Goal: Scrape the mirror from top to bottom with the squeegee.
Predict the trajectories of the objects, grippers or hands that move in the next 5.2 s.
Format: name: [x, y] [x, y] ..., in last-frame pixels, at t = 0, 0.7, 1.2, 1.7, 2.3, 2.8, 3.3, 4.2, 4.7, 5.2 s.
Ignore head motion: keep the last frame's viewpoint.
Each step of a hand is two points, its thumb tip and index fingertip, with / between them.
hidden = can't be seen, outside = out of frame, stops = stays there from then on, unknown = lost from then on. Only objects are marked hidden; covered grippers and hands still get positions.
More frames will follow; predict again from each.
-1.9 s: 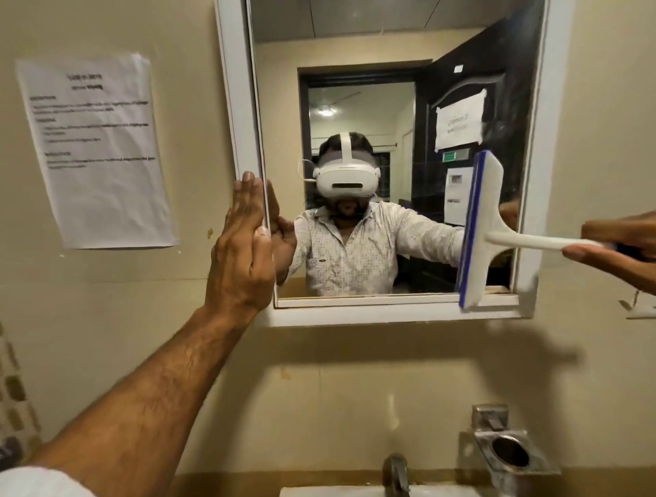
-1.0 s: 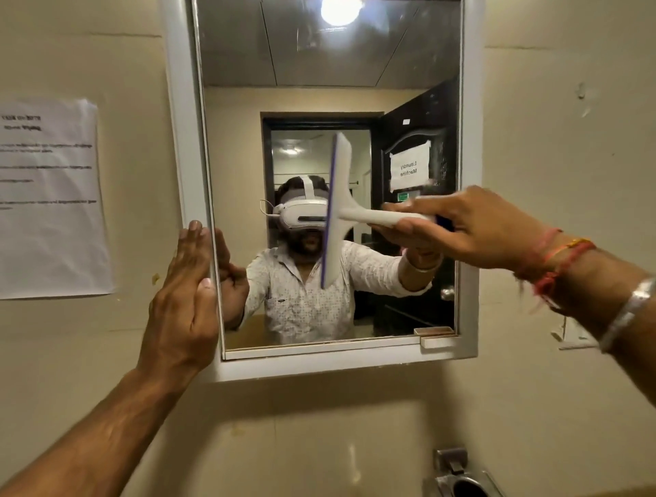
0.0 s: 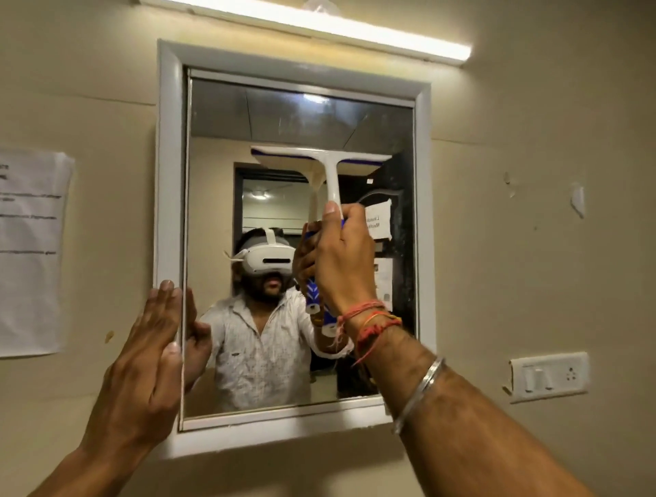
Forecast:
white and blue squeegee: [332, 179] [334, 172] [333, 176] [340, 226] [312, 167] [305, 171] [311, 301] [345, 176] [251, 182] [321, 184]
right hand: [326, 197]/[321, 217] [332, 192]/[324, 214] [331, 198]/[326, 218] [339, 262]/[327, 279] [313, 197]/[298, 229] [305, 196]/[296, 222] [321, 347]/[310, 333] [377, 179]/[390, 209] [285, 175]/[326, 197] [356, 176]/[382, 201]

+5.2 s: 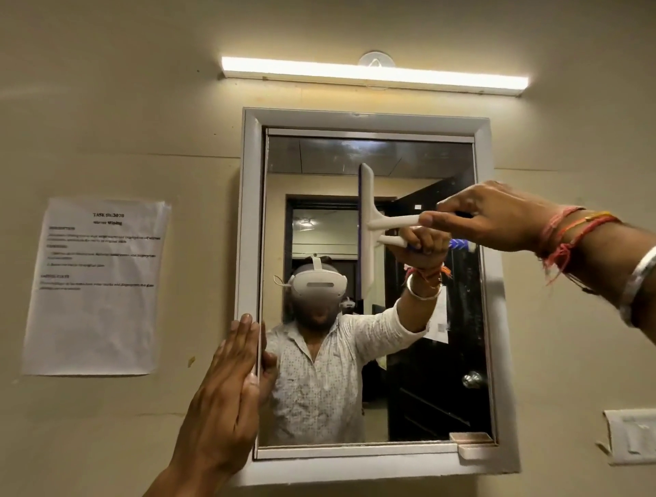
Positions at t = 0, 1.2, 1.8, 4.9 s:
white and blue squeegee: [387, 222] [423, 208] [308, 198] [440, 270]
right hand: [425, 216]/[448, 237] [462, 202]/[478, 233] [333, 187]/[378, 202] [447, 296]/[426, 320]

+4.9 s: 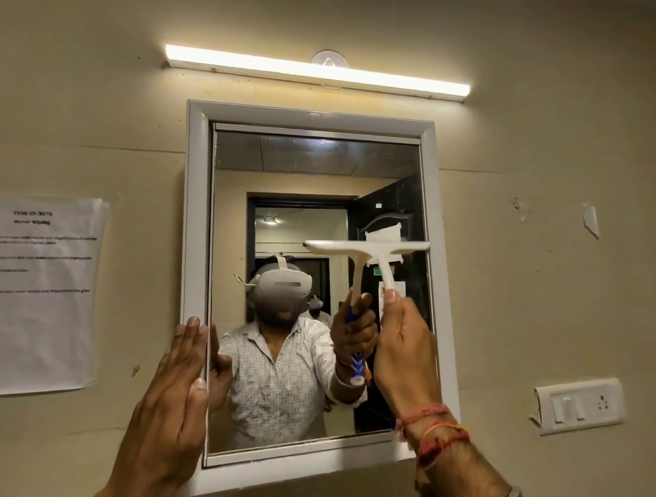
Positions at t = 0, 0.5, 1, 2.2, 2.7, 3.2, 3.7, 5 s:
white and blue squeegee: [384, 265] hidden hidden hidden [299, 358] [398, 348] [260, 284] [354, 195]

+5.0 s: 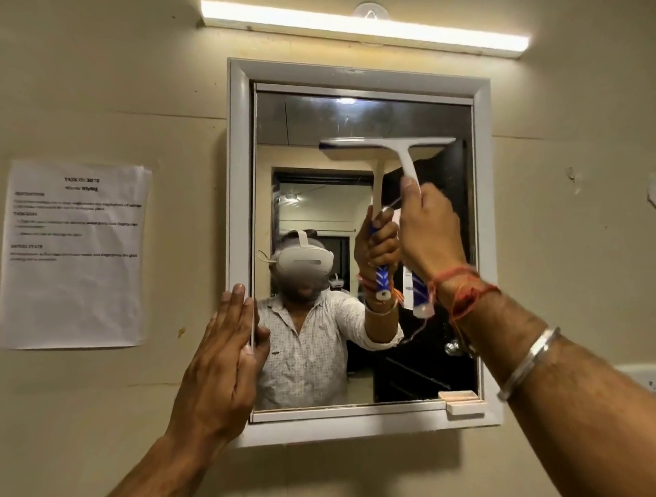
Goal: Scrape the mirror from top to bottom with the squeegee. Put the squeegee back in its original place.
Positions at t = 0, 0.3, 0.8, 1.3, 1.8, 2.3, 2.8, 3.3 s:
white and blue squeegee: [405, 159] [417, 265] [433, 190] [431, 389] [439, 335] [271, 390] outside outside
left hand: [260, 339]/[254, 292] [255, 342]/[255, 293] [259, 342]/[254, 293] [250, 346]/[253, 295] [265, 378]/[248, 314] outside/[83, 451] unknown
right hand: [411, 169]/[400, 193] [422, 302]/[409, 325] [448, 206]/[433, 234] [447, 452]/[423, 456] [424, 396]/[434, 405] [254, 464]/[279, 448] outside outside

